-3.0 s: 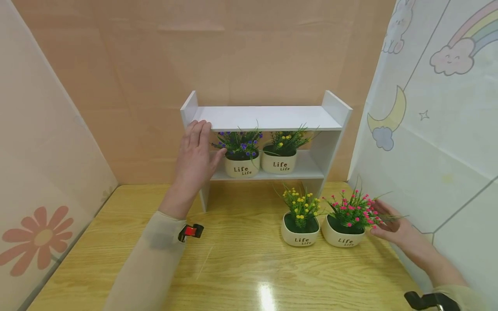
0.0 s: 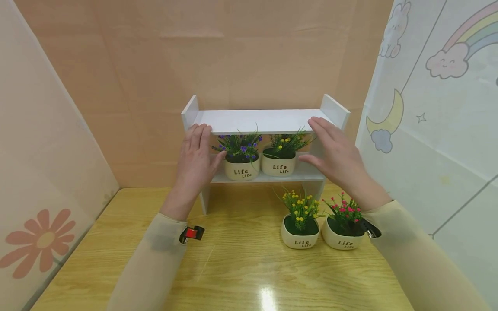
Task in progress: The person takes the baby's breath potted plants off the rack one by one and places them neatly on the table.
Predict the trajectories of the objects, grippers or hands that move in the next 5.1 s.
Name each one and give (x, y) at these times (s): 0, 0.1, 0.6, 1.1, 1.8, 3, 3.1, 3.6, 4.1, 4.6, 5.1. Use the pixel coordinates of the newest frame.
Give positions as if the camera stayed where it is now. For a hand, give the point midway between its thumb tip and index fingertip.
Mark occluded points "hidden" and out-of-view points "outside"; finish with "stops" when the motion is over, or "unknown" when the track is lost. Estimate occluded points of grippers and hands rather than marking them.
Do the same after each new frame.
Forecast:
left hand: (219, 139) (219, 139) (219, 139) (219, 139) (219, 139) (221, 161) (219, 162) (214, 174) (215, 183) (221, 193) (227, 180)

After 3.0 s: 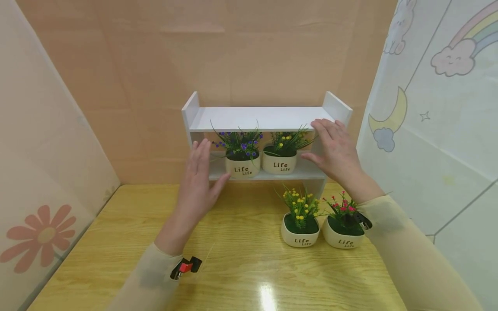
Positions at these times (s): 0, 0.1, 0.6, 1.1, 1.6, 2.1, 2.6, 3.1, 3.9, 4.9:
left hand: (221, 159) (219, 160) (214, 172) (216, 181) (221, 191) (227, 178) (233, 159) (237, 155) (241, 153) (243, 165)

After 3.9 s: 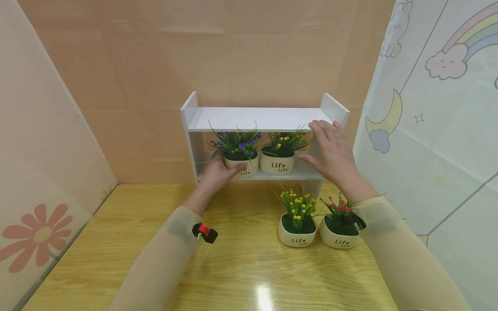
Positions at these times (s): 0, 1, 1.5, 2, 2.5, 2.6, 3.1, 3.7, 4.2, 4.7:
purple-flowered plant in cream pot: (240, 156) (238, 161) (236, 168) (236, 177) (240, 187) (242, 190) (248, 202) (251, 210) (252, 213) (254, 215)
left hand: (239, 153) (241, 164) (241, 171) (240, 179) (243, 195) (245, 198) (251, 211) (257, 219) stops

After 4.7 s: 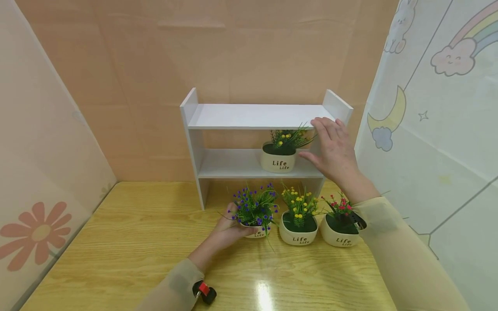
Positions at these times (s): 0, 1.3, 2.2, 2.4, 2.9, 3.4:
left hand: (257, 221) (262, 224) (253, 209) (252, 205) (249, 192) (253, 176)

